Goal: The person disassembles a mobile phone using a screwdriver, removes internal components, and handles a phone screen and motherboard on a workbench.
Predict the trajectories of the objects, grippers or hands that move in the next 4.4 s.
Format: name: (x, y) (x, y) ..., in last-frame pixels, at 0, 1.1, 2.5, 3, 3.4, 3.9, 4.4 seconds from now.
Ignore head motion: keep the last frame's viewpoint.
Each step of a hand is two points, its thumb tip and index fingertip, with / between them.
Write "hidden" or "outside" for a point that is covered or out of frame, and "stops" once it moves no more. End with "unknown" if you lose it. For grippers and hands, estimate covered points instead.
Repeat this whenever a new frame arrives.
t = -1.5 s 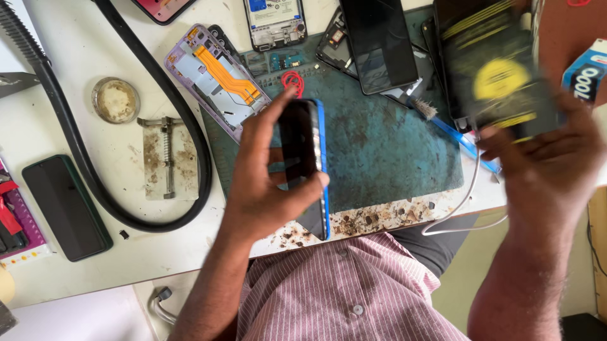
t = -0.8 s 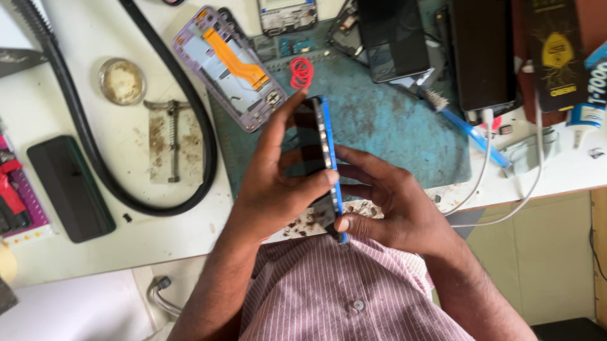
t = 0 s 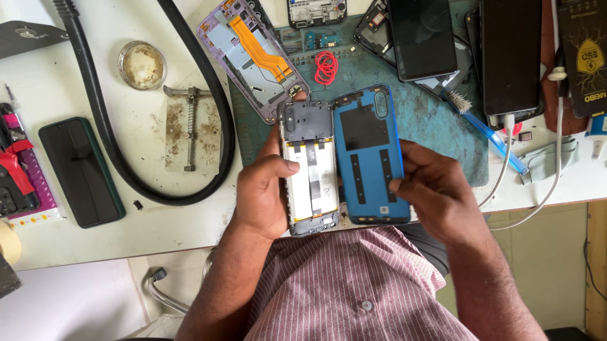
phone body with white battery: (310, 168) (298, 163) (334, 167) (337, 169) stops
blue phone back cover: (372, 156) (410, 116) stops
black screwdriver with cream cap: (556, 47) (556, 47) (556, 47) (556, 47) (556, 47) (558, 32) hidden
left hand: (287, 167)/(305, 96) (248, 131)/(292, 98) (306, 168)/(299, 132) (316, 199)/(309, 142) (316, 202)/(307, 144) (312, 199)/(303, 138) (322, 203)/(300, 131)
right hand: (397, 187)/(380, 144) (447, 267)/(452, 206) (361, 201)/(363, 147) (368, 202)/(368, 158) (469, 139)/(476, 126) (548, 70)/(576, 78) (511, 97)/(545, 99)

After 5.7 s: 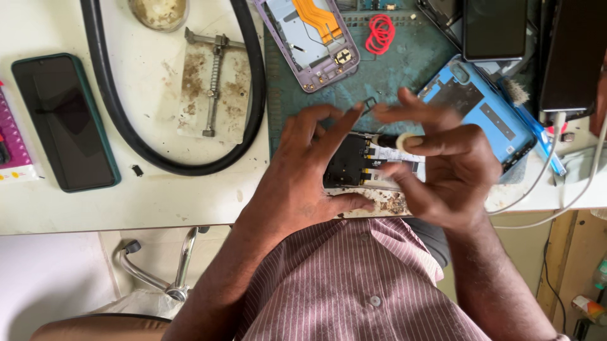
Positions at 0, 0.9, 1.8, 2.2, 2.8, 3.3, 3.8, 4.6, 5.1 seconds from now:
black screwdriver with cream cap: (389, 141) (390, 143) (395, 134) (393, 139) (397, 124) (367, 125) (349, 129) (356, 128) (362, 128)
left hand: (367, 206)/(358, 109) (378, 142)/(392, 75) (344, 145)/(353, 110) (343, 158)/(350, 112) stops
right hand: (387, 160)/(415, 149) (381, 148)/(407, 138) (412, 127)/(422, 126) (403, 134)/(426, 130) (406, 125)/(437, 116) (380, 126)/(405, 116) (373, 132)/(391, 128) (368, 133)/(388, 120) (379, 128)/(397, 122)

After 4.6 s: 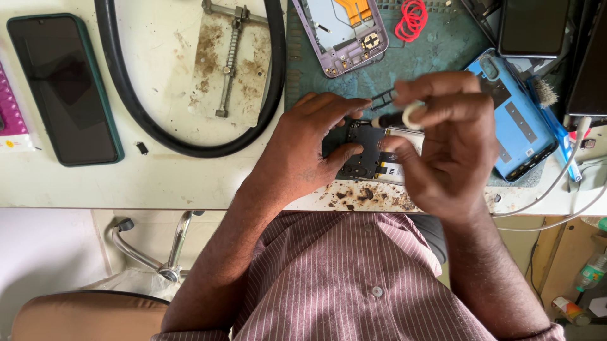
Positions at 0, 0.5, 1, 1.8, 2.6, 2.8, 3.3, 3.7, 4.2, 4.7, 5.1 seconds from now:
phone body with white battery: (391, 154) (390, 153) (390, 154) (391, 153) (374, 164) (374, 166) (383, 159) (381, 164) (382, 159) (387, 158) (389, 157)
black screwdriver with cream cap: (392, 119) (396, 121) (394, 127) (405, 121) (381, 146) (381, 145) (377, 146) (377, 142) (383, 140) (389, 134) (384, 131)
left hand: (360, 151)/(369, 101) (362, 151)/(370, 100) (362, 151)/(370, 98) (362, 150)/(369, 103) (366, 156)/(371, 91) (379, 151)/(370, 62) (379, 156)/(384, 75) (379, 163)/(381, 80) (377, 175)/(383, 84) (356, 186)/(370, 79) (353, 187)/(372, 92)
right hand: (396, 126)/(423, 113) (407, 121)/(430, 116) (411, 116)/(425, 117) (405, 126)/(443, 116) (384, 145)/(396, 144) (372, 151)/(391, 144) (362, 157)/(389, 146) (380, 148)/(390, 145) (390, 143)/(404, 141) (396, 138)/(416, 127) (387, 142)/(412, 129)

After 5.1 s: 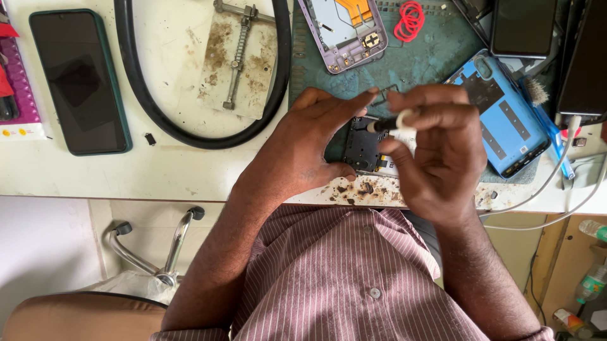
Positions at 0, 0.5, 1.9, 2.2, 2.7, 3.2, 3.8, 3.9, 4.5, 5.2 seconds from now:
phone body with white battery: (391, 152) (379, 152) (397, 149) (394, 153) (397, 154) (391, 151) (392, 150) (389, 146) (395, 150) (403, 148)
black screwdriver with cream cap: (387, 123) (382, 127) (380, 162) (378, 156) (390, 152) (394, 149) (393, 141) (393, 147) (399, 135) (431, 131)
left hand: (355, 182)/(375, 89) (349, 184)/(370, 110) (377, 171)/(394, 94) (397, 172)/(402, 105) (382, 164)/(383, 108) (355, 177)/(368, 114) (355, 167)/(368, 103) (356, 167)/(369, 102) (352, 167)/(370, 101) (354, 170)/(366, 120)
right hand: (390, 134)/(414, 121) (387, 131)/(412, 121) (376, 179)/(397, 169) (382, 174)/(401, 167) (395, 156)/(405, 152) (409, 151)/(420, 152) (395, 153)/(416, 145) (404, 147)/(419, 140) (408, 141)/(422, 137) (445, 132)/(475, 129)

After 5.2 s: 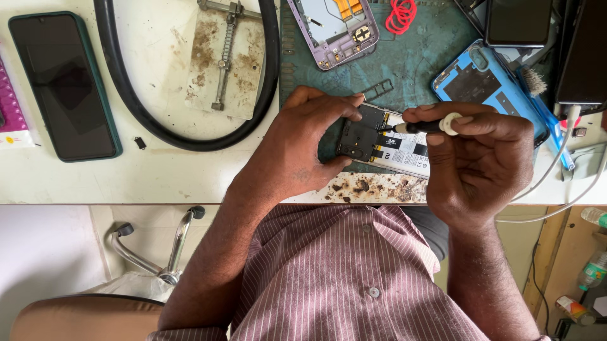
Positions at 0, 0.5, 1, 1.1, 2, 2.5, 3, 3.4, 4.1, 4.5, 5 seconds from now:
black screwdriver with cream cap: (423, 126) (421, 125) (418, 128) (418, 127) (406, 134) (411, 130) (407, 133) (416, 123) (421, 130) (416, 140) (410, 155)
right hand: (437, 127)/(467, 123) (434, 127)/(464, 123) (432, 129)/(462, 123) (430, 134)/(459, 128) (404, 141)/(434, 135) (423, 135)/(446, 127) (411, 133)/(440, 131) (433, 130)/(451, 125) (426, 133)/(461, 130) (425, 141)/(457, 136) (410, 152)/(437, 158)

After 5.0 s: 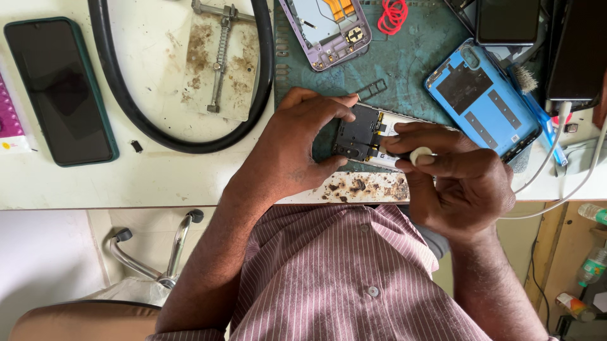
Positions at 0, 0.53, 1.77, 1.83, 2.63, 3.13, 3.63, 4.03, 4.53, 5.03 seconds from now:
phone body with white battery: (394, 140) (397, 140) (391, 140) (392, 142) (393, 142) (387, 143) (375, 141) (375, 136) (374, 141) (372, 143)
black screwdriver with cream cap: (404, 153) (390, 165) (402, 149) (407, 144) (400, 140) (400, 137) (371, 140) (364, 140) (356, 133) (360, 131)
left hand: (341, 165)/(351, 117) (343, 165)/(352, 116) (338, 163)/(350, 113) (339, 164)/(351, 110) (341, 165)/(354, 104) (344, 167)/(352, 117) (344, 166)/(352, 111) (348, 164)/(352, 111) (343, 159)/(340, 75) (347, 146)/(369, 69)
right hand: (403, 151)/(430, 156) (388, 162)/(408, 166) (409, 148)/(434, 144) (423, 142)/(438, 141) (405, 151)/(427, 138) (406, 136)/(442, 133) (364, 143)/(402, 139) (346, 154)/(387, 145) (361, 149)/(378, 137) (355, 141)/(371, 136)

